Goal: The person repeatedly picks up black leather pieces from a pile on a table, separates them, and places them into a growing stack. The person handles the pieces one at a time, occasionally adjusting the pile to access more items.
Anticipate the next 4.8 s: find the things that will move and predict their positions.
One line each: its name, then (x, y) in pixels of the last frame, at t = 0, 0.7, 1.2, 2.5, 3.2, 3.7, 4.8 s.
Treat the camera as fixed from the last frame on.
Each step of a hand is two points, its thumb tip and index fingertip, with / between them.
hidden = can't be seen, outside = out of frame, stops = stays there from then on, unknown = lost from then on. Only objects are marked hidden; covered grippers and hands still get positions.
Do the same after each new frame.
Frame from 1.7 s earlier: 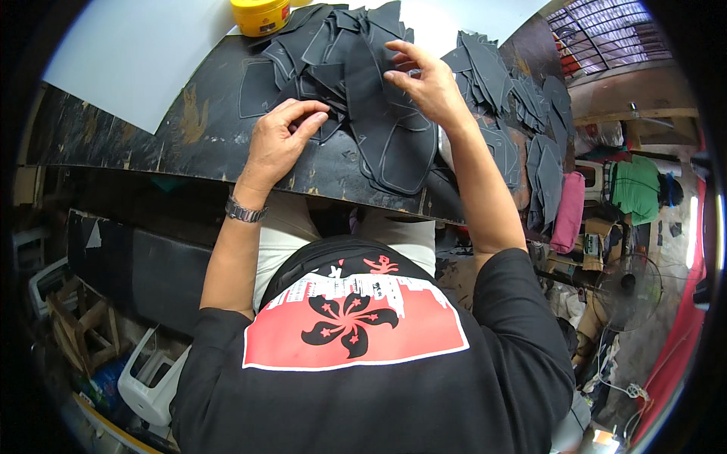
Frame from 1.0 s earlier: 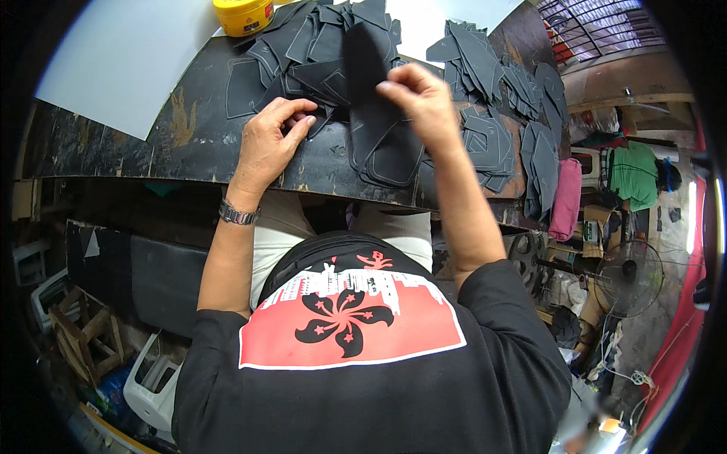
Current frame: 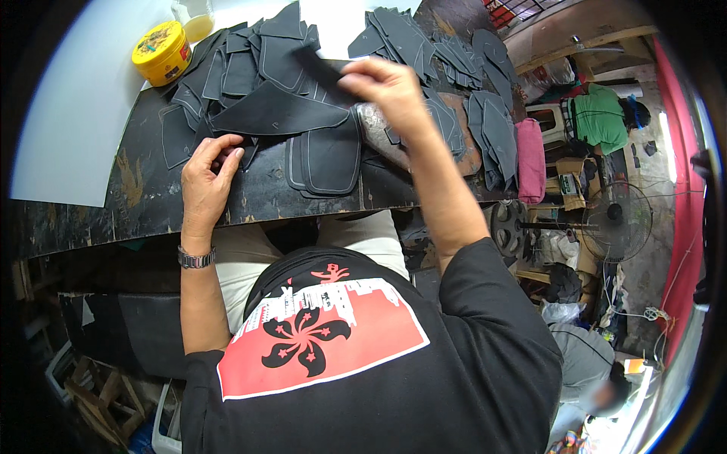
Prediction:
triangular black leather piece: (276, 112) (272, 112) (266, 129) (497, 131) hidden hidden hidden
pointed black leather piece: (283, 24) (283, 24) (283, 24) (279, 23) outside (409, 42) (398, 38)
right hand: (344, 83)/(342, 75) (319, 118)/(323, 89) (295, 148)/(300, 116) (288, 39)/(286, 19) (437, 5)/(437, 0) (434, 61)/(432, 61) (417, 61)/(416, 38)

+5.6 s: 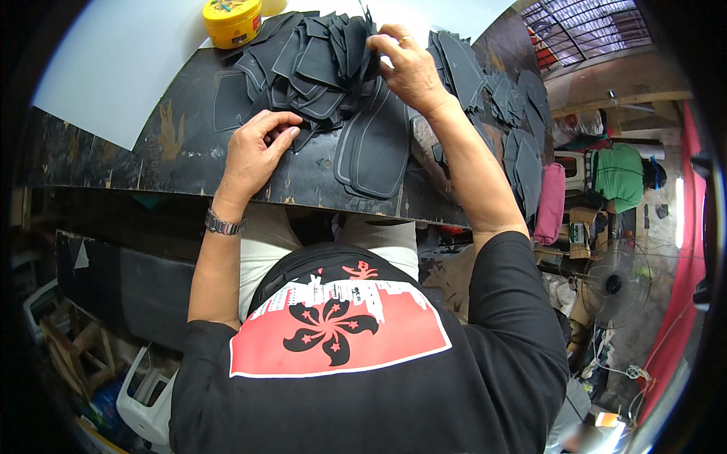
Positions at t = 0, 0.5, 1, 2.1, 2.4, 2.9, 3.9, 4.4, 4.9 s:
outlined black leather piece: (363, 52) (425, 77) (464, 72) (464, 72) hidden hidden hidden hidden hidden
outlined black leather piece: hidden (364, 48) (364, 48) (436, 29) (474, 55) (466, 64) hidden hidden hidden
outlined black leather piece: hidden hidden hidden (420, 52) (420, 52) (375, 42) (466, 45) (458, 67) hidden
bottle-shaped black leather piece: hidden hidden hidden hidden hidden hidden hidden (369, 63) (406, 74)
left hand: (296, 131)/(296, 121) (295, 132)/(296, 122) (290, 122)/(292, 113) outside (471, 71)/(471, 64) (351, 58)/(335, 29) (460, 30)/(453, 17) (353, 68)/(354, 36) (382, 63)/(383, 40)
right hand: (381, 63)/(369, 44) (447, 69)/(438, 66) (370, 154)/(371, 129) (350, 122)/(359, 116) (355, 126)/(359, 115) (354, 124)/(361, 117) (353, 123)/(357, 115) (354, 123)/(360, 115) (438, 89)/(430, 79)

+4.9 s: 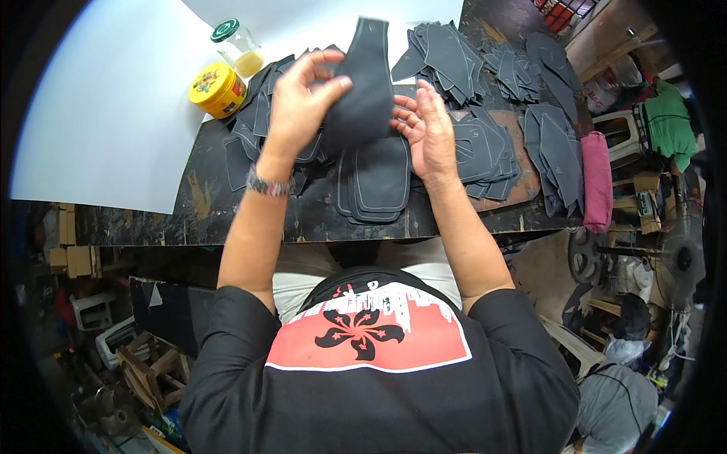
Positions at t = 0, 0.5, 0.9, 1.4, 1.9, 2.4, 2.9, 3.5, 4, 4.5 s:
bottle-shaped black leather piece: (361, 96) (369, 168) stops
pointed black leather piece: hidden (330, 74) (328, 77) (450, 34) (457, 59) (457, 59) (457, 59) hidden hidden hidden
pointed black leather piece: hidden hidden hidden hidden (338, 73) (327, 39) (373, 132) (447, 65) stops
left hand: (349, 89)/(344, 66) (331, 86)/(317, 66) (324, 67)/(310, 57) (434, 30)/(425, 22) (339, 88)/(309, 68) (322, 48)/(315, 42) (362, 122)/(357, 103) (365, 67)/(351, 43) (359, 90)/(341, 62) (367, 87)/(370, 43)
right hand: (416, 94)/(416, 82) (380, 128)/(390, 88) (380, 124)/(384, 103) (375, 128)/(377, 117) (371, 131)/(373, 122) (373, 124)/(376, 113) (408, 94)/(389, 97) (385, 109)/(383, 109) (383, 116)/(382, 114) (385, 108)/(386, 98)

